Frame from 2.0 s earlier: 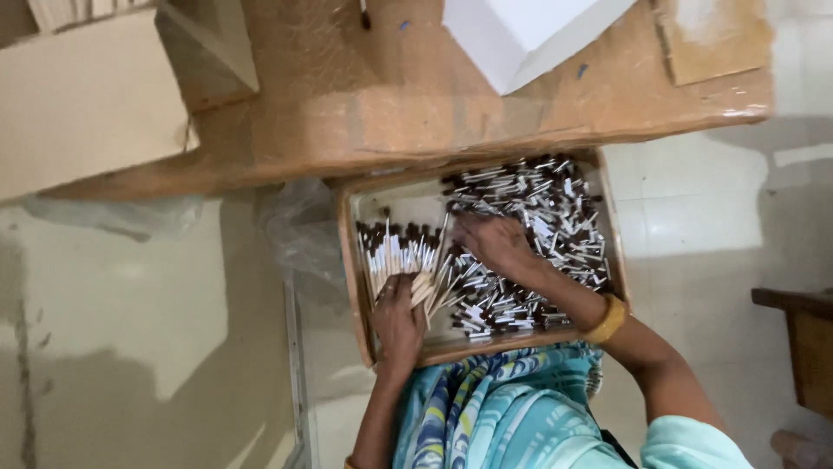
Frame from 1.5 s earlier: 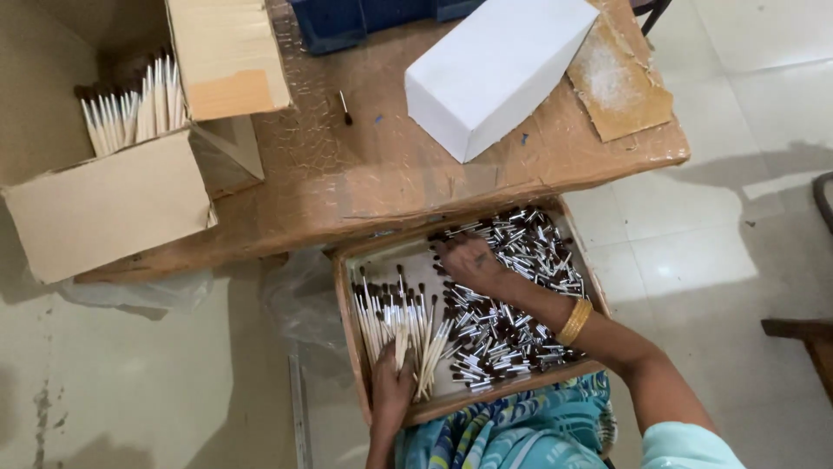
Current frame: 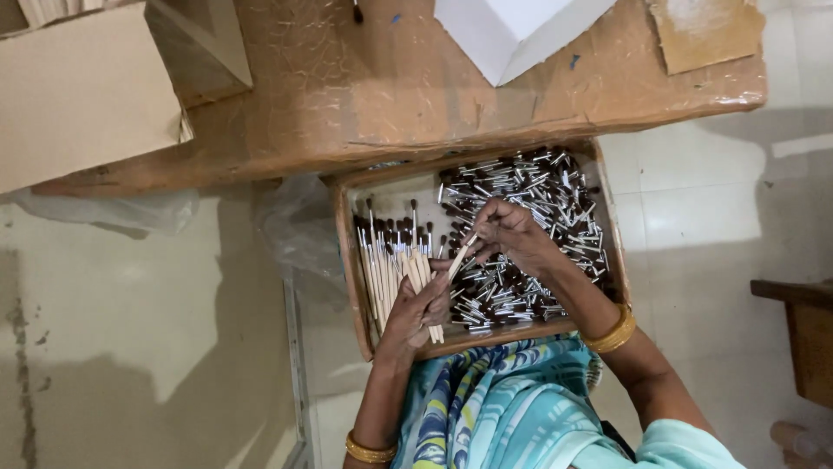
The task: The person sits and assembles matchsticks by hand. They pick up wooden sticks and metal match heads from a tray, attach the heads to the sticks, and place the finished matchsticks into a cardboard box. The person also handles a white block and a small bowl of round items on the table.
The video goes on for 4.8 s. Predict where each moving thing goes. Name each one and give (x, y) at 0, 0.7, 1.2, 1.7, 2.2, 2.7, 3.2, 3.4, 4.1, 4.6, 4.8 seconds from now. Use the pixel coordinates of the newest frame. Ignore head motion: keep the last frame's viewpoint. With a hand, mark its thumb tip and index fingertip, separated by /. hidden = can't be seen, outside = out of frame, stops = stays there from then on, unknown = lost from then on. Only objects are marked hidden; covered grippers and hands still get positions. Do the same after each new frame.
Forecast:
small bunch of wooden sticks: (423, 289) (420, 292) (399, 294) (408, 276) (429, 277) (390, 292) (410, 271) (395, 276) (405, 271) (402, 292) (404, 284)
metal head with dark tip: hidden hidden hidden hidden hidden hidden hidden hidden (447, 229) (435, 243) (442, 240)
left hand: (441, 276)/(449, 265) (441, 285)/(451, 275) (408, 299)/(410, 276) (421, 274)/(426, 264) (433, 285)/(436, 274) (405, 287)/(406, 282) (411, 284)/(406, 261) (406, 278)/(398, 260) (429, 270)/(434, 258) (417, 286)/(423, 282) (427, 280)/(429, 271)
right hand: (481, 225)/(479, 226) (475, 242)/(473, 246) (445, 209)/(435, 199) (452, 208)/(447, 211) (446, 246)/(447, 250) (449, 185)/(440, 170) (429, 213)/(436, 200) (431, 207)/(424, 197) (445, 223)/(442, 226) (434, 241)/(432, 242) (438, 237)/(441, 239)

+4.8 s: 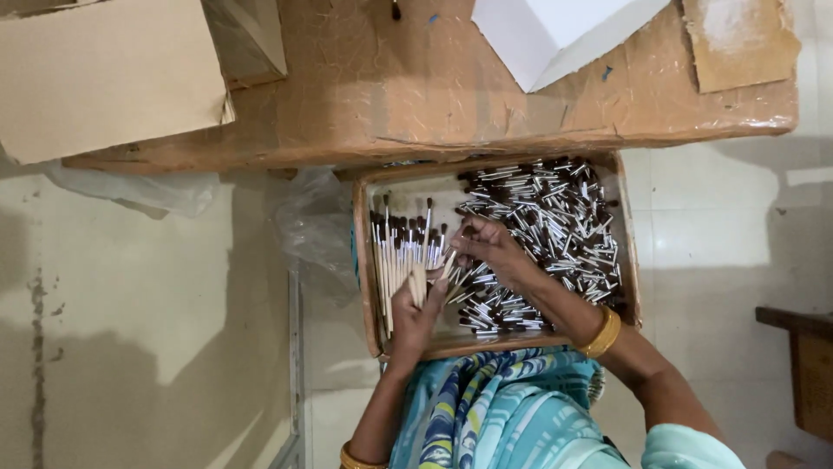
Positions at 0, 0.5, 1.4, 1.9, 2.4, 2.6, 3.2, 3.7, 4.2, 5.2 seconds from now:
small bunch of wooden sticks: (418, 287) (418, 295) (404, 286) (412, 282) (437, 279) (437, 284) (418, 290) (433, 280) (410, 296) (436, 284)
metal head with dark tip: hidden hidden hidden (461, 209) (465, 243) hidden hidden hidden hidden hidden
left hand: (441, 285)/(443, 276) (431, 291)/(438, 279) (409, 298)/(407, 281) (426, 283)/(428, 263) (450, 283)/(452, 269) (431, 303)/(430, 283) (427, 290)/(431, 272) (455, 279)/(457, 268) (419, 299)/(421, 294) (437, 293)/(440, 282)
right hand: (455, 243)/(457, 245) (458, 242)/(456, 242) (480, 220)/(481, 226) (467, 213)/(467, 208) (465, 242)/(464, 246) (454, 245)/(453, 242) (457, 229)/(454, 230) (469, 239)/(469, 242) (477, 203)/(471, 190) (486, 233)/(482, 231)

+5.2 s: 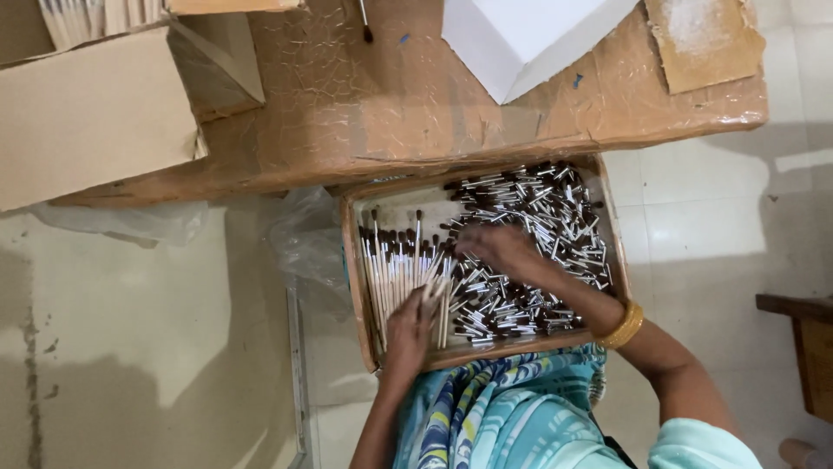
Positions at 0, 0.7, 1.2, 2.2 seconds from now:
metal head with dark tip: hidden (478, 224) (476, 249) hidden
left hand: (429, 303)/(433, 292) (438, 288)/(449, 274) (447, 289)/(456, 282) (374, 282)/(353, 259)
right hand: (476, 240)/(473, 237) (479, 227)/(477, 220) (477, 244)/(479, 245) outside

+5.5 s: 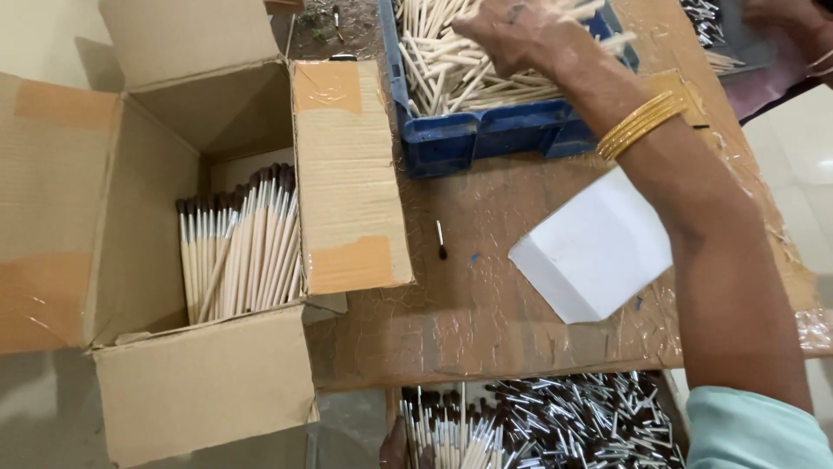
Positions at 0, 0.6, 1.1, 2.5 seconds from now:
large bundle of wooden sticks: (579, 23) hidden hidden (411, 252)

